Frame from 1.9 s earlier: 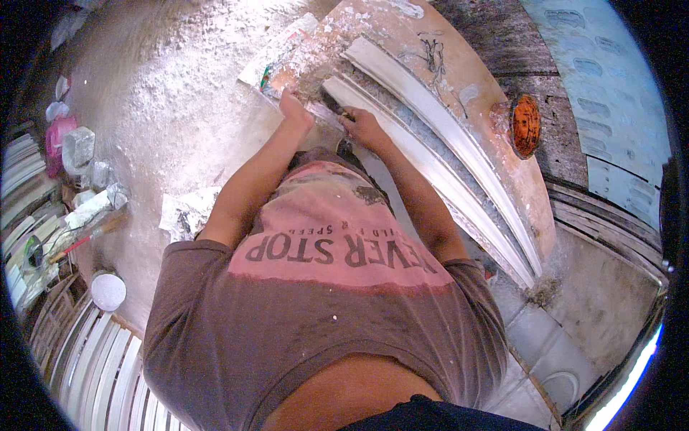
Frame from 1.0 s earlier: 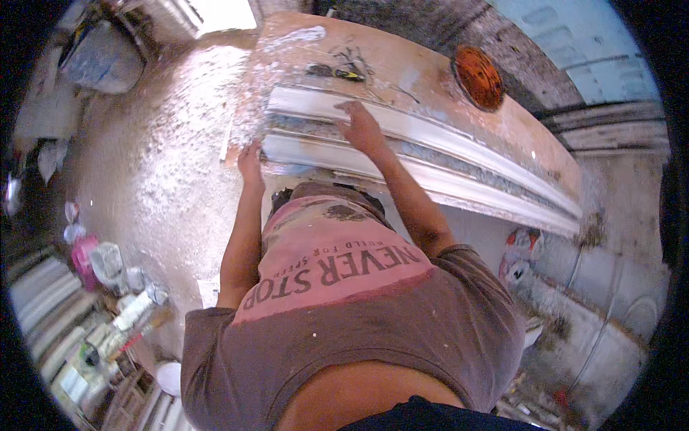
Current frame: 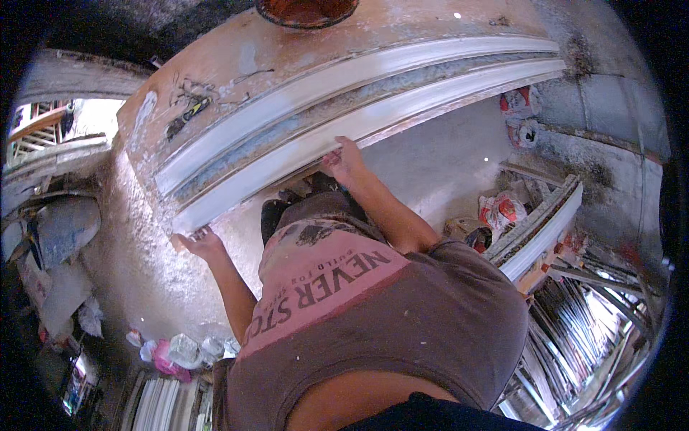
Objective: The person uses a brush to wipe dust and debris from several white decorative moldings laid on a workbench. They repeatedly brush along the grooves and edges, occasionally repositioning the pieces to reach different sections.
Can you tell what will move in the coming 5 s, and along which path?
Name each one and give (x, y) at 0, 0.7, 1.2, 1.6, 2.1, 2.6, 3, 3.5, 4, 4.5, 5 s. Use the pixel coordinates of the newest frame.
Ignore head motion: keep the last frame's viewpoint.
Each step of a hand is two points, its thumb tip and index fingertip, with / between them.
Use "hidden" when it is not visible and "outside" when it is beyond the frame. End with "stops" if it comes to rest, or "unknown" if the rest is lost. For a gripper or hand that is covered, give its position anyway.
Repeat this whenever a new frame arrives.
long white decorative molding: (361, 123) (409, 101) (433, 89) (436, 84) (426, 79) (404, 98) (411, 97) (405, 86) (399, 94) (395, 104) (365, 139)
long white decorative molding: (350, 74) (350, 74) (350, 74) (350, 74) (350, 74) (350, 74) (350, 74) (350, 74) (350, 74) (350, 74) (322, 83)
left hand: (180, 234)/(184, 224) (284, 153)/(288, 156) (259, 163)/(257, 166) (263, 154)/(250, 159) (412, 77)/(411, 85) (418, 89)/(410, 96) (411, 93)/(404, 99) (400, 73)/(396, 85) (387, 97)/(370, 94) (276, 126)/(265, 129) (169, 190)/(162, 192)
right hand: (337, 136)/(333, 145) (423, 110)/(414, 113) (484, 78)/(479, 84) (481, 67)/(480, 69) (475, 61)/(472, 65) (500, 65)/(499, 68) (507, 62)/(505, 70) (497, 54)/(499, 61) (494, 53)/(500, 60) (465, 52)/(470, 50) (372, 87)/(377, 87)

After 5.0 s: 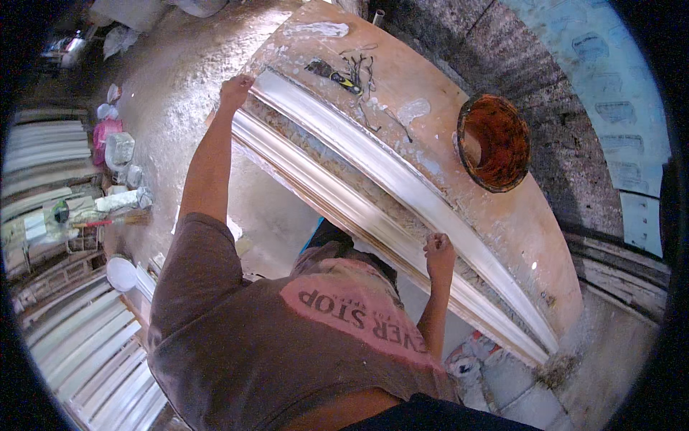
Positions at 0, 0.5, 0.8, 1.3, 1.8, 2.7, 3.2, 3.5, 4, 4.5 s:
long white decorative molding: (415, 192) (399, 184) (415, 198) (429, 205) (431, 206) (455, 235) (474, 250) (473, 251) (480, 249) (461, 236)
left hand: (252, 84)/(248, 78) (240, 83)/(236, 83) (235, 87)/(237, 87) (230, 61)/(230, 61) (229, 69)/(237, 72) (378, 167)/(374, 167) (390, 165)/(380, 168) (378, 159)/(369, 161) (408, 147)/(393, 145) (457, 213)/(446, 206)
right hand: (430, 236)/(433, 239) (413, 219)/(417, 222) (408, 225)/(412, 228) (433, 224)/(431, 223) (445, 212)/(439, 214) (448, 253)/(442, 251) (515, 295)/(510, 293) (516, 294)/(510, 293) (526, 290)/(518, 292) (527, 297)/(523, 298)

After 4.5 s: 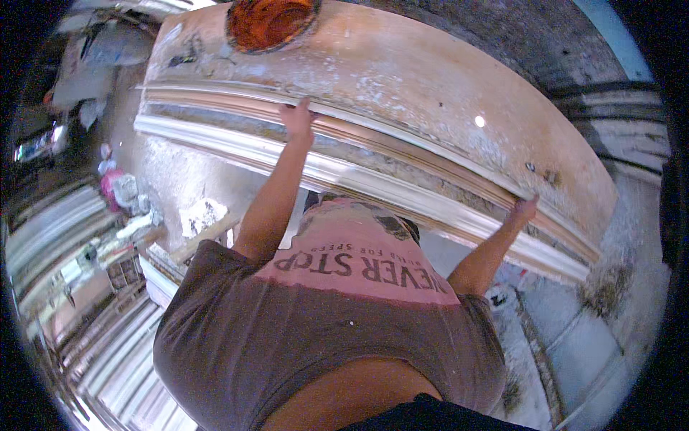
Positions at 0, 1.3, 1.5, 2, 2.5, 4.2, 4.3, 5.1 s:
long white decorative molding: (382, 129) (394, 121) (378, 111) (299, 90) (281, 94) stops
brush with black and yellow handle: (181, 59) (181, 59) (181, 59) (181, 59) (190, 64) (210, 54) (191, 68) (204, 85)
left hand: (308, 99)/(296, 98) (302, 87)/(273, 89) (293, 94)/(267, 90) (230, 102)/(209, 92) (213, 105)/(207, 88) stops
right hand: (527, 189)/(524, 192) (514, 168)/(516, 181) (483, 140)/(488, 155) (194, 87)/(198, 82) (205, 65)/(209, 55) (219, 48)/(222, 42) (201, 66)/(203, 59) (224, 96)/(230, 87)

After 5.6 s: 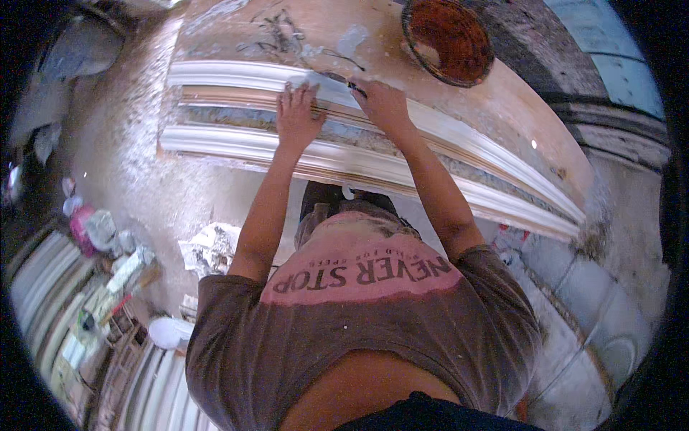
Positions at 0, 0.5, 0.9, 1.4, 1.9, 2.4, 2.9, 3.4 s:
brush with black and yellow handle: (343, 82) (302, 71) (497, 141) (527, 172) (557, 194) (568, 206) (574, 213) (584, 219)
left hand: (324, 111)/(315, 85) (322, 111)/(312, 89) (327, 110)/(320, 84) (407, 147)/(403, 117) (463, 162)/(457, 138) (512, 197)/(512, 181) (536, 216)/(538, 205) (552, 220)/(554, 212)
right hand: (353, 91)/(355, 84) (307, 77)/(308, 71) (493, 148)/(493, 146) (518, 168)/(516, 166) (549, 187)/(547, 186) (561, 205)/(561, 199) (565, 208)/(565, 201) (577, 216)/(577, 210)

